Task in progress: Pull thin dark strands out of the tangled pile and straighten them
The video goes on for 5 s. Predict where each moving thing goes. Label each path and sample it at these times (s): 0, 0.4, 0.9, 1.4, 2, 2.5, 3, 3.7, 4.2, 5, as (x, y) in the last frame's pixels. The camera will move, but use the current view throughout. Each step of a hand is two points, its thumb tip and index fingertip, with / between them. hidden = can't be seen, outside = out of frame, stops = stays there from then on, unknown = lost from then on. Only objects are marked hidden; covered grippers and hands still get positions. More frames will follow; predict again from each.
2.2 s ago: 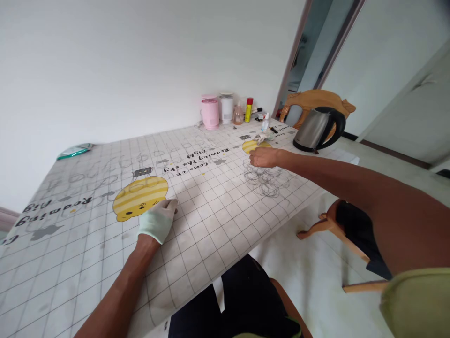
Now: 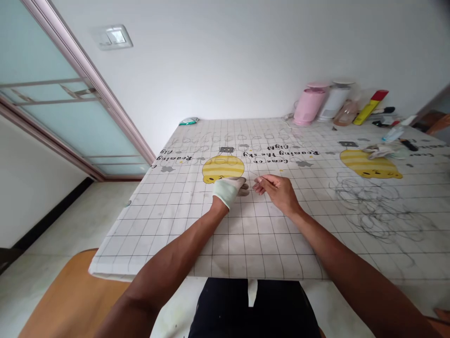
thin dark strand: (255, 183) (257, 185) (255, 184) (260, 191) (261, 203) (258, 212) (260, 187) (257, 185) (262, 178) (259, 182)
right hand: (257, 177)/(255, 185) (258, 179)/(257, 186) (260, 180)/(257, 189) (265, 178)/(258, 178) (260, 186)/(260, 194) (259, 192)/(263, 205) (263, 183)/(255, 196) (258, 185)/(260, 189) (269, 178)/(268, 181) (263, 182)/(263, 184)

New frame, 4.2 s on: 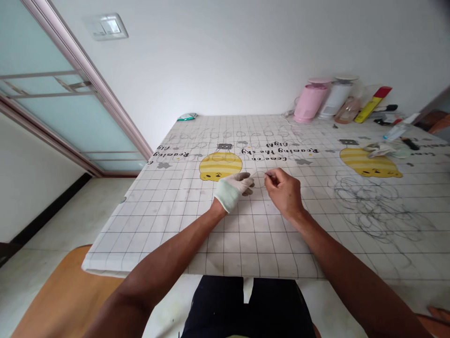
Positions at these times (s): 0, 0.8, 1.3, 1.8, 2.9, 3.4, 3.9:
thin dark strand: (259, 176) (256, 180) (260, 190) (261, 192) (268, 173) (316, 151) (315, 153)
left hand: (252, 179)/(251, 175) (250, 181)/(253, 181) (254, 190)/(258, 194) (257, 192)/(260, 197) (242, 173)/(247, 182) (248, 182)/(250, 190) (247, 182)/(249, 185)
right hand: (266, 176)/(265, 179) (260, 180)/(260, 182) (267, 177)/(260, 174) (266, 175)/(261, 175) (268, 171)/(270, 182) (315, 147)/(321, 152) (312, 150)/(321, 153)

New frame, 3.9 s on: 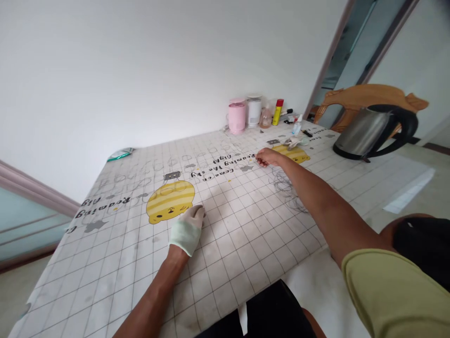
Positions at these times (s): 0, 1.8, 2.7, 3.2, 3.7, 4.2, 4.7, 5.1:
thin dark strand: hidden (311, 153) (211, 197) (205, 202) (198, 200) (191, 205) (202, 206) (203, 202)
left hand: (202, 209)/(206, 209) (205, 210)/(207, 213) (210, 207)/(210, 200) (202, 205)/(208, 204) (191, 201)/(195, 200) (183, 200)/(189, 201) (202, 209)/(207, 211) (210, 210)/(204, 197)
right hand: (250, 157)/(257, 158) (318, 150)/(313, 152) (212, 186)/(210, 187) (207, 193)/(206, 194) (202, 199)/(203, 202) (192, 208)/(195, 209) (200, 200)/(198, 202) (203, 195)/(204, 199)

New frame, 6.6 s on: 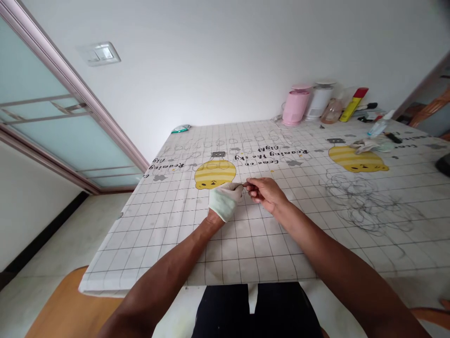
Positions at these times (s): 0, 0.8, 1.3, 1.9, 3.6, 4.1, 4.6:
thin dark strand: (245, 185) (236, 188) (236, 188) (231, 173) (236, 182) (234, 184) (226, 178)
left hand: (240, 186)/(244, 194) (229, 187)/(230, 191) (226, 186)/(226, 189) (223, 171)/(227, 173) (231, 185)/(236, 179) (231, 180)/(233, 174) (222, 174)/(227, 178)
right hand: (246, 180)/(245, 185) (249, 189)/(246, 191) (245, 189)/(251, 195) (248, 171)/(250, 177) (246, 183)/(237, 182) (243, 189)/(233, 190) (242, 187)/(234, 187)

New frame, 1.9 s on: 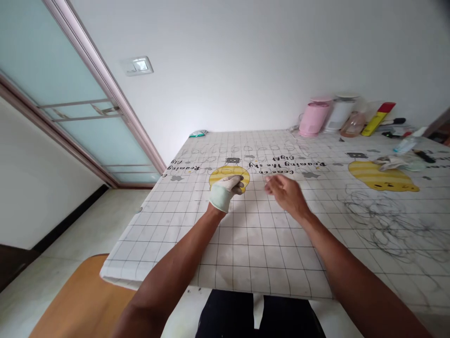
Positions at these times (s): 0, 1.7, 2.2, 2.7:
thin dark strand: (246, 179) (250, 189) (248, 191) (241, 184)
left hand: (239, 177)/(242, 179) (245, 192)/(250, 186) (246, 187)/(248, 181) (237, 180)/(242, 184)
right hand: (265, 179)/(265, 185) (261, 191)/(251, 189) (257, 196)/(247, 196) (257, 195)/(248, 194)

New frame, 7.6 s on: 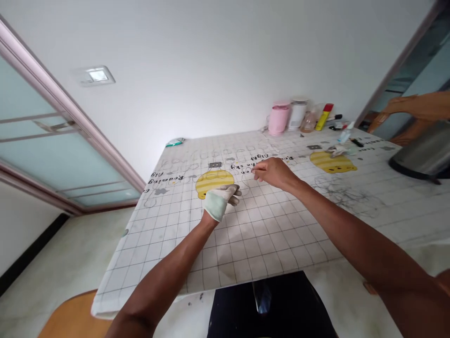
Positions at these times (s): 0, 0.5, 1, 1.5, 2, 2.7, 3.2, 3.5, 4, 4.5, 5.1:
thin dark strand: (250, 175) (229, 186) (229, 188) (229, 186) (233, 194) (236, 208) (235, 215) (239, 198) (244, 186) (234, 187) (232, 188)
left hand: (236, 186)/(239, 189) (224, 183)/(226, 187) (225, 185)/(228, 189) (226, 187)/(228, 191) (234, 194)/(235, 200) (242, 213)/(242, 218) (247, 225)/(243, 229) (241, 202)/(244, 210) (243, 199)/(243, 191) (232, 188)/(234, 190) (229, 194)/(234, 192)
right hand: (253, 171)/(252, 175) (232, 181)/(232, 188) (229, 185)/(230, 193) (231, 186)/(229, 189) (239, 179)/(233, 183) (235, 189)/(238, 200) (229, 199)/(240, 208) (237, 182)/(240, 193) (245, 176)/(245, 185) (234, 188)/(235, 189) (237, 190)/(235, 190)

